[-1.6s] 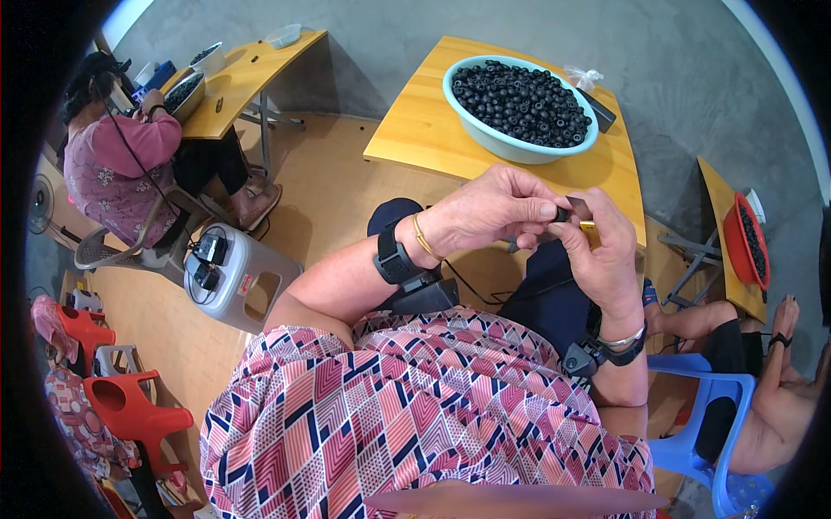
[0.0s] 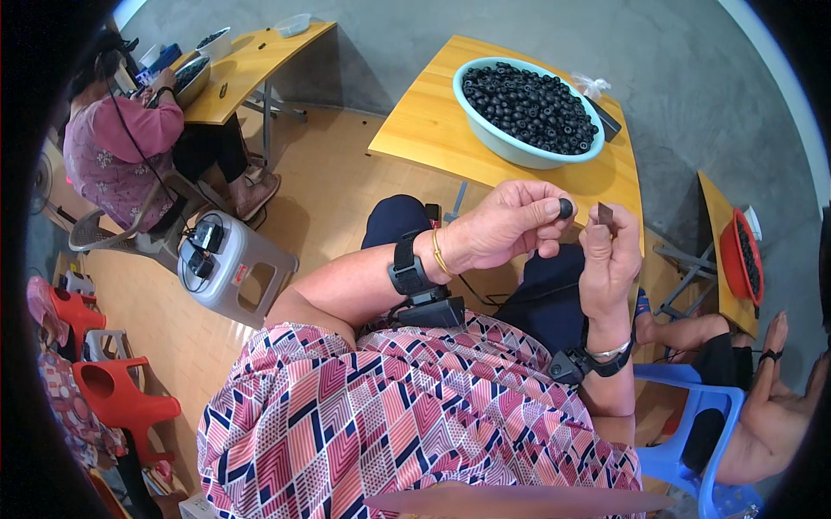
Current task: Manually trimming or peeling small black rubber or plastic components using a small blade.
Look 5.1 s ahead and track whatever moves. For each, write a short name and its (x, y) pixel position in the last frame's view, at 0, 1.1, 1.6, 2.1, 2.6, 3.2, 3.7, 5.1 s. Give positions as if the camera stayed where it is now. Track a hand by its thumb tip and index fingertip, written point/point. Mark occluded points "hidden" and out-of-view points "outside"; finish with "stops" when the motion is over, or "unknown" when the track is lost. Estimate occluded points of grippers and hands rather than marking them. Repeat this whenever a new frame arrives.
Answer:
small yellow-handled blade: (604, 221) (578, 209) (572, 210) (563, 220) (590, 233) (574, 233) (576, 216) (571, 232)
right hand: (586, 226)/(589, 221) (583, 216)/(572, 224) (573, 217)/(567, 228) (566, 228)/(559, 239) (564, 225)/(575, 211) (560, 228)/(569, 219) (581, 223)/(570, 218) (557, 234)/(555, 230)

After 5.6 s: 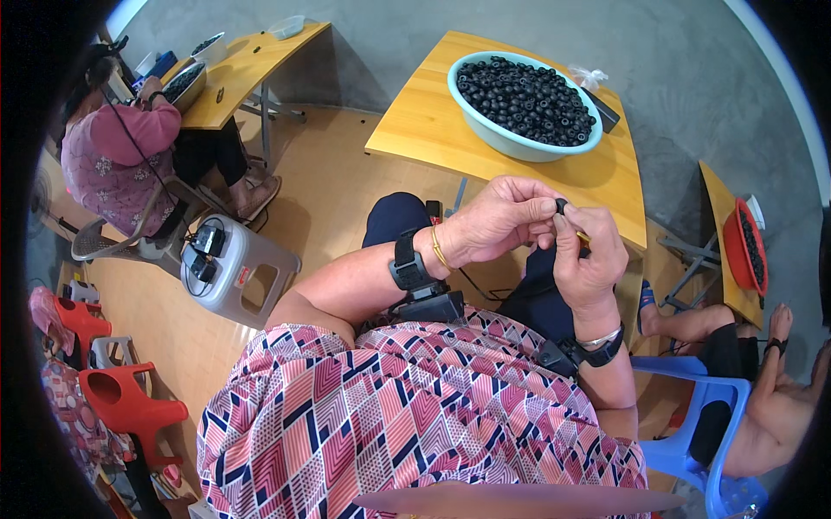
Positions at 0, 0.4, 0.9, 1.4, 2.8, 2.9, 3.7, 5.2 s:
small yellow-handled blade: (580, 237) (572, 234) (573, 241) (574, 232) (641, 262) (638, 256) (593, 207) (599, 220)
small black rubber ring: (561, 206) (558, 201) (553, 230) (564, 214) hidden hidden hidden hidden
small black rubber ring: hidden hidden hidden hidden (542, 127) (542, 127) (566, 199) (569, 196)
left hand: (546, 204)/(561, 209) (545, 198)/(561, 204) (544, 225)/(557, 228) (553, 205)/(556, 218) (526, 122)/(530, 121) (531, 128)/(538, 127) (554, 193)/(566, 196) (556, 192)/(572, 199)
right hand: (560, 221)/(569, 213) (558, 219)/(564, 216) (551, 240)/(556, 211) (559, 223)/(569, 202) (625, 264)/(624, 259) (622, 258)/(621, 253) (567, 210)/(571, 189) (579, 207)/(590, 198)

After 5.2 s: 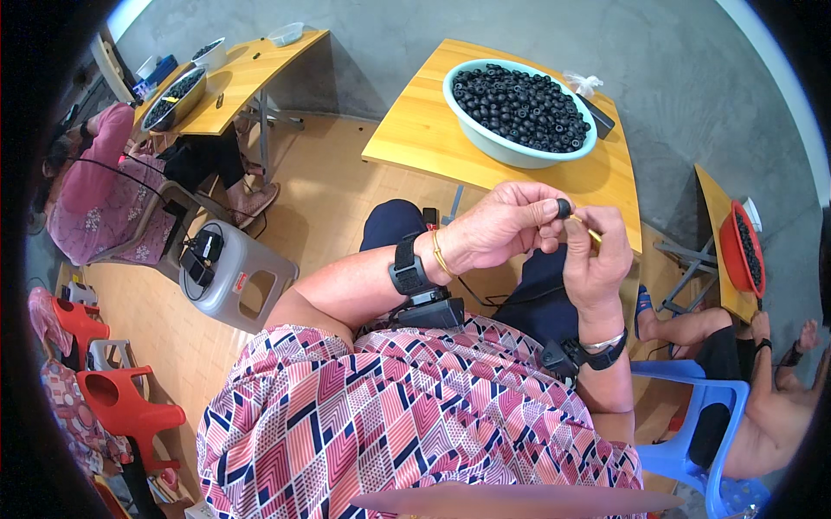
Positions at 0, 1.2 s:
small yellow-handled blade: (591, 232) (573, 210)
right hand: (573, 219)/(582, 211) (576, 217)/(563, 229)

